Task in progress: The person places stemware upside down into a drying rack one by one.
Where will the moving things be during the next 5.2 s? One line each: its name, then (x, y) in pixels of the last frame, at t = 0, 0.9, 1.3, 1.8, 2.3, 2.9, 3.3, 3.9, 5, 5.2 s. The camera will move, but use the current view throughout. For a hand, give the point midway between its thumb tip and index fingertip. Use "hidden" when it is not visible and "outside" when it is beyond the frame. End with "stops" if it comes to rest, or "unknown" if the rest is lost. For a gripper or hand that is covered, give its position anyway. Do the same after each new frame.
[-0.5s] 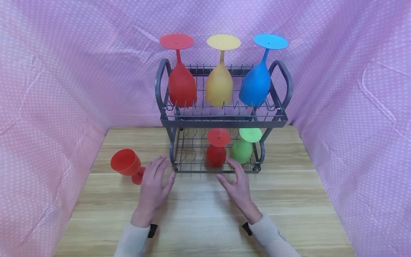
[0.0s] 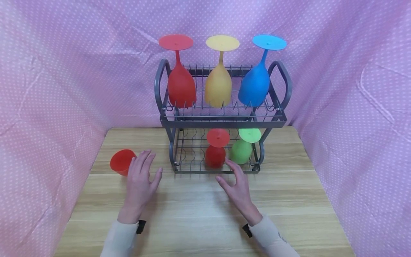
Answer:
red plastic wine glass: (126, 165) (126, 165) (126, 165) (129, 164) (130, 166) (139, 175) (152, 179) (169, 180) (190, 177) (191, 177)
left hand: (155, 161) (127, 154) (127, 154) (128, 154) (128, 157) (129, 164) (137, 167) (151, 168) (168, 167) (170, 167)

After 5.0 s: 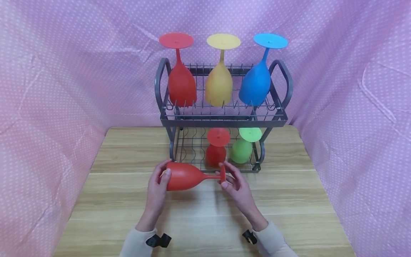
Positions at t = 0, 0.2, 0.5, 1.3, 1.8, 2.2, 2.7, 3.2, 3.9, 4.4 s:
red plastic wine glass: (190, 176) (192, 176) (196, 175) (204, 175) (205, 177) (207, 177) (209, 175) (211, 174) (212, 173) (210, 164)
left hand: (168, 166) (170, 166) (177, 169) (188, 180) (190, 181) (191, 181) (194, 180) (196, 178) (196, 176) (184, 178)
right hand: (221, 172) (222, 172) (227, 171) (234, 168) (239, 169) (233, 173) (223, 175) (220, 174) (216, 171) (212, 164)

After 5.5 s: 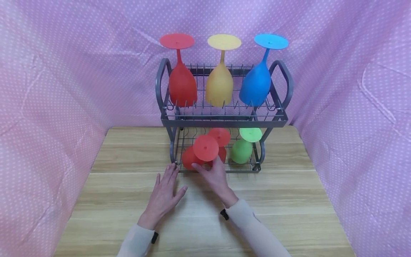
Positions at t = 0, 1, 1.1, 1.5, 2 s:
red plastic wine glass: (195, 155) (189, 152) stops
right hand: (195, 156) (186, 153) stops

